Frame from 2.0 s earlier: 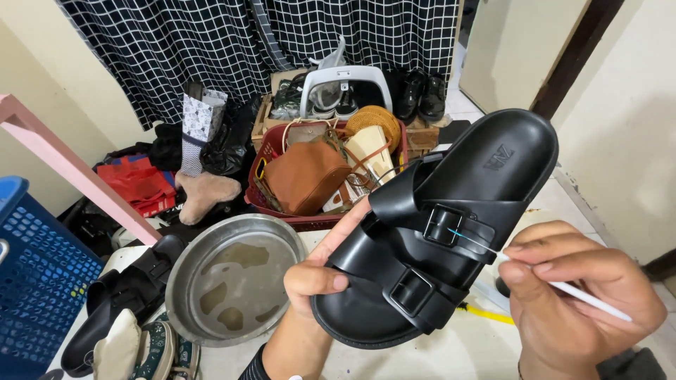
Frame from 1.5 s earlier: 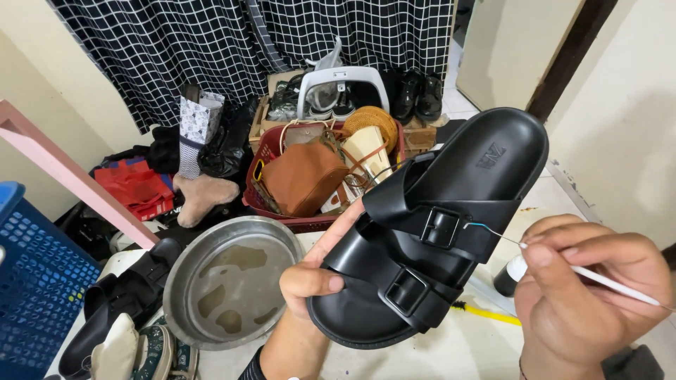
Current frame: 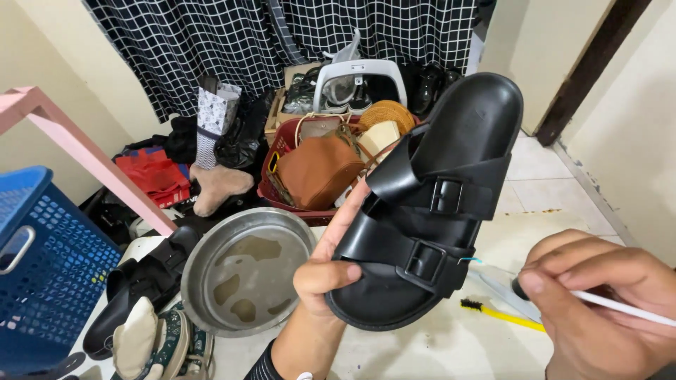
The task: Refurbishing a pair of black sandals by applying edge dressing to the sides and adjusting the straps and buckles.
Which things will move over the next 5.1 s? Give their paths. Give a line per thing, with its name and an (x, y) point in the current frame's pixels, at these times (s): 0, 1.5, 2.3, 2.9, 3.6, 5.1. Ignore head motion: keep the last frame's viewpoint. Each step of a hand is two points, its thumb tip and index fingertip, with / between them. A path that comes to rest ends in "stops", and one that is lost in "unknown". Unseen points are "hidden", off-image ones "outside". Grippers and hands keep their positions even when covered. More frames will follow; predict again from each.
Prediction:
black buckled slide sandal: (431, 206) (414, 198) (419, 190) (399, 192) (394, 217) (325, 250)
thin white hooked pick tool: (570, 292) (559, 290) (491, 283) (591, 257) (438, 330) hidden
left hand: (354, 273)/(369, 183) (356, 265)/(365, 174) (399, 279)/(371, 178) (375, 268)/(331, 161) (383, 331)/(301, 203) (330, 260)/(325, 216)
right hand: (529, 276)/(569, 289) (521, 264)/(556, 283) (457, 277)/(487, 280) (580, 245)/(580, 249) (442, 325)/(445, 295) (365, 334)/(373, 231)

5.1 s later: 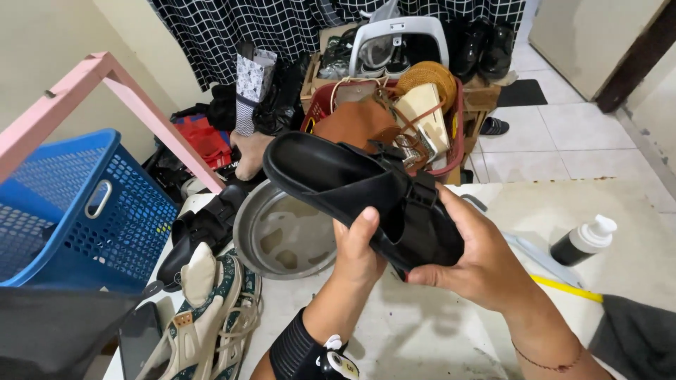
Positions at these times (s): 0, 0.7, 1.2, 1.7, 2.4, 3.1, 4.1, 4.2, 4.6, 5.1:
black buckled slide sandal: (368, 201) (381, 185) (374, 192) (372, 207) (390, 207) (396, 199) (425, 212) (433, 217) (437, 224) (446, 236)
left hand: (372, 208)/(367, 171) (428, 222)/(395, 170) (426, 215)/(388, 173) (359, 220)/(385, 165) (409, 264)/(427, 199) (435, 247)/(401, 184) (444, 243)/(428, 174) (449, 251)/(423, 163) (449, 262)/(440, 172) (447, 284)/(429, 184)
right hand: (405, 273)/(414, 184) (430, 247)/(421, 190) (428, 242)/(413, 195) (434, 246)/(435, 196) (435, 238)/(434, 214) (448, 225)/(453, 200) (462, 222)/(471, 198) (461, 223)/(471, 201) (467, 224)/(467, 200) (468, 225)/(481, 215)

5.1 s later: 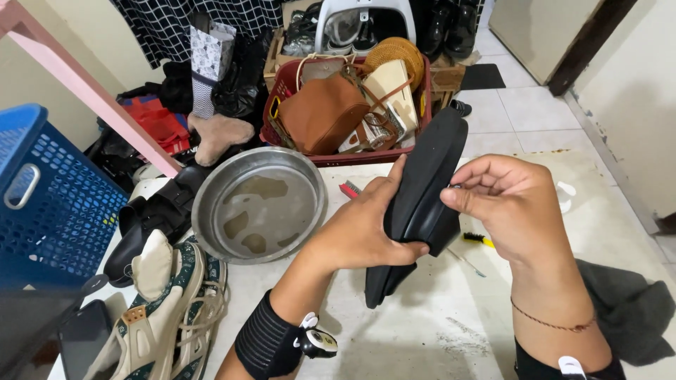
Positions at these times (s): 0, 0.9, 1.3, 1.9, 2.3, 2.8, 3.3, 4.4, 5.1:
black buckled slide sandal: (420, 206) (429, 200) (428, 194) (426, 199) (400, 203) (388, 227) (399, 239) (415, 303) (430, 317)
left hand: (422, 253)/(402, 154) (435, 232)/(415, 147) (435, 231)/(408, 144) (421, 209)/(411, 149) (381, 180)/(423, 190) (381, 184)/(438, 181) (399, 184)/(455, 225) (399, 277)/(390, 259) (419, 311)/(423, 299)
right hand: (441, 194)/(454, 183) (477, 163)/(463, 168) (459, 187)/(456, 170) (461, 190)/(460, 175) (463, 200)/(458, 195) (468, 199)/(462, 200) (451, 215)/(442, 219) (443, 281)/(439, 269) (458, 312)/(448, 303)

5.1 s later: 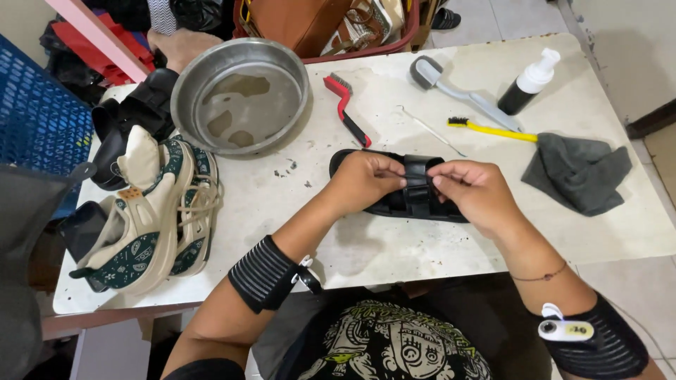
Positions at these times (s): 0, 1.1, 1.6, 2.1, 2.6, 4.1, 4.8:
left hand: (402, 182)/(406, 173) (400, 196)/(405, 185) (400, 183)/(401, 179) (397, 194)/(403, 187) (406, 216)/(409, 197) (411, 217)/(407, 208) (412, 216)/(408, 211)
right hand: (438, 181)/(429, 174) (442, 192)/(438, 188) (435, 184)/(429, 180) (438, 192)/(432, 191) (445, 199)/(437, 202) (448, 221)/(451, 223) (452, 220)/(455, 222)

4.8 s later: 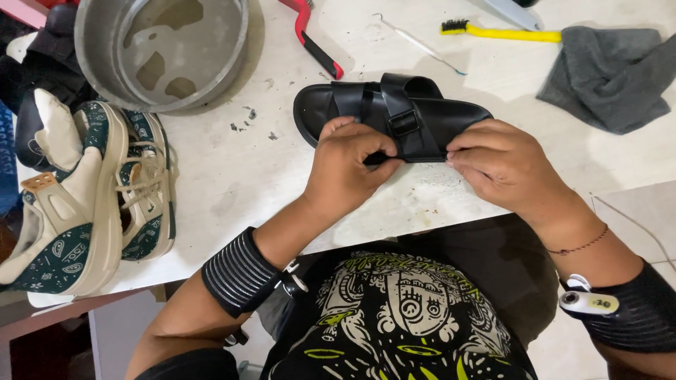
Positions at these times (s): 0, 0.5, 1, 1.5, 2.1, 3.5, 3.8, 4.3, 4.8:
black buckled slide sandal: (396, 119) (395, 121) (394, 120) (393, 120) (402, 110) (428, 79) stops
left hand: (398, 161)/(392, 155) (402, 158)/(376, 165) (396, 159)/(386, 155) (400, 160)/(388, 161) (400, 115)/(370, 117) (416, 104)/(414, 90) (419, 103)/(417, 84) (417, 98)/(415, 95) (419, 105)/(415, 89)
right hand: (447, 161)/(451, 163) (451, 156)/(457, 163) (445, 160)/(449, 160) (447, 151)/(451, 155) (446, 163)/(457, 133) (471, 115)/(485, 92) (477, 100)/(483, 86) (498, 90)/(490, 91) (483, 97)/(482, 79)

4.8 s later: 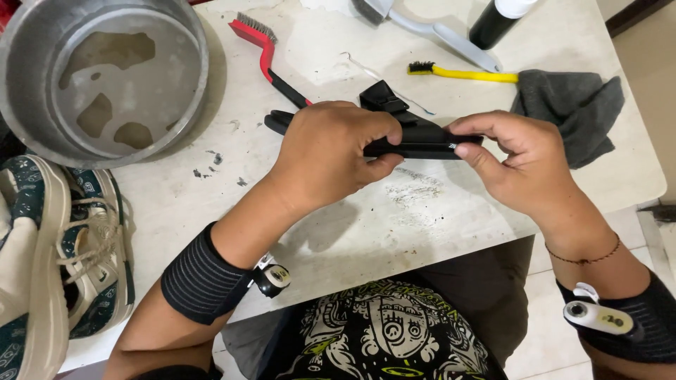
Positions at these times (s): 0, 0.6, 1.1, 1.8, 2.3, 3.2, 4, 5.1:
black buckled slide sandal: (404, 129) (403, 129) (403, 132) (404, 134) (406, 135) (409, 133) (350, 203) (358, 198)
left hand: (394, 155)/(390, 142) (396, 157)/(386, 135) (395, 159)/(386, 136) (396, 165)/(401, 144) (393, 156)/(398, 140) (316, 146)/(304, 126) (312, 247)/(323, 220) (344, 271)/(358, 57)
right hand: (455, 146)/(452, 129) (452, 162)/(453, 129) (456, 145)/(459, 144) (451, 142)/(462, 133) (465, 152)/(476, 126) (504, 154)/(505, 142) (349, 266)/(379, 91) (361, 283)/(394, 111)

